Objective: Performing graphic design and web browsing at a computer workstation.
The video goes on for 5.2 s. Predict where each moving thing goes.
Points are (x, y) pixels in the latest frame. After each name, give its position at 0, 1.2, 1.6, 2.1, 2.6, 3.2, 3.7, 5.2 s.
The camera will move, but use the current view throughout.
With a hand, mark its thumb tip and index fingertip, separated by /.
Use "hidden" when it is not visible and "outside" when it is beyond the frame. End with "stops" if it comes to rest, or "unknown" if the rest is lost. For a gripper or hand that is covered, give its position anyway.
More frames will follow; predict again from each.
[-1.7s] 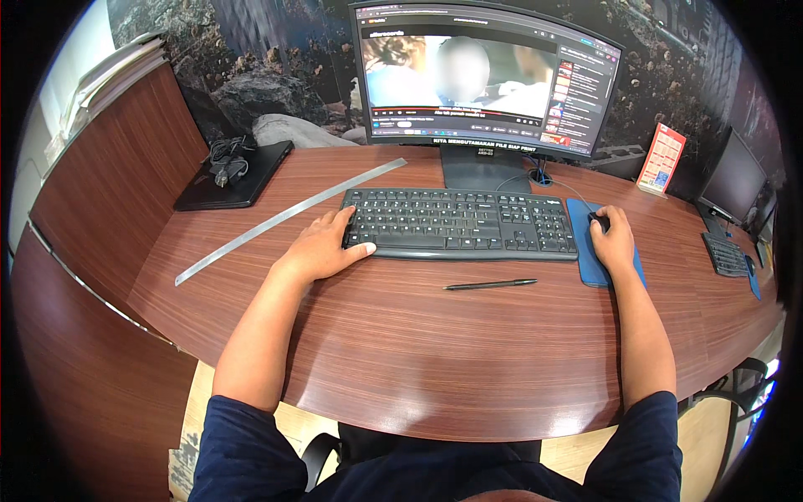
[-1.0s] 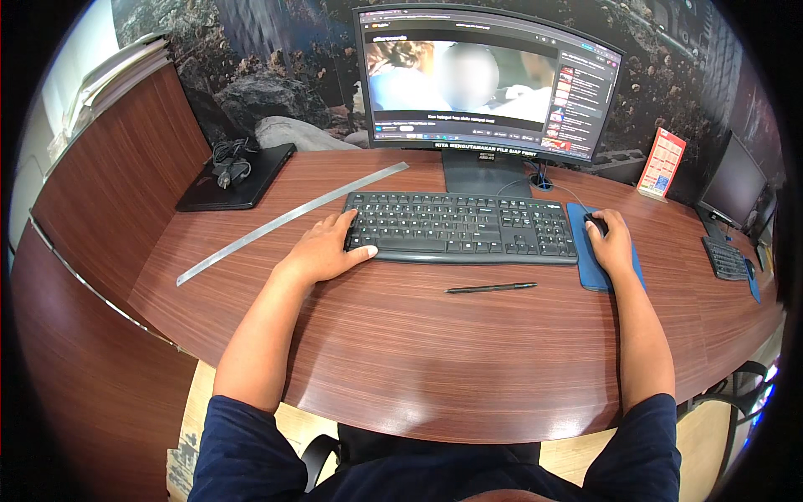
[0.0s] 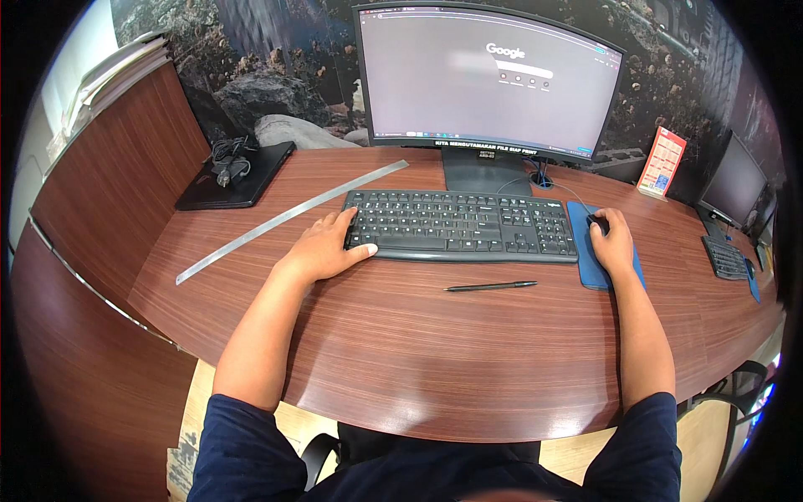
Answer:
left hand: (373, 250)/(348, 209) (400, 250)/(391, 206) (399, 250)/(377, 206) (378, 253)/(354, 204) (376, 251)/(346, 201) (375, 253)/(346, 205) unknown
right hand: (596, 225)/(599, 215) (421, 255)/(430, 215) (431, 261)/(441, 218) (512, 243)/(530, 216) (581, 255)/(583, 241) (596, 222)/(603, 209) (594, 224)/(597, 216) (436, 250)/(443, 202)

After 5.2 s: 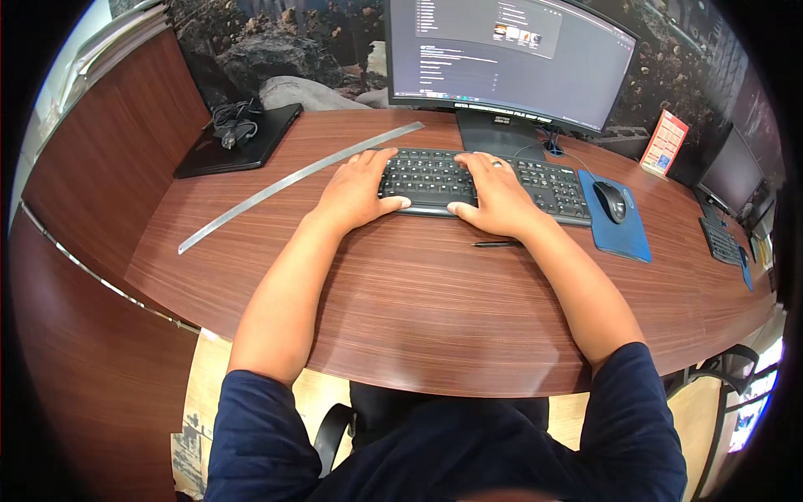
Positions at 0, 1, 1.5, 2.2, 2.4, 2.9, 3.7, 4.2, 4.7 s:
right hand: (457, 208)/(463, 162) (547, 208)/(554, 186) (582, 229)/(587, 210) (601, 192)/(603, 184) stops

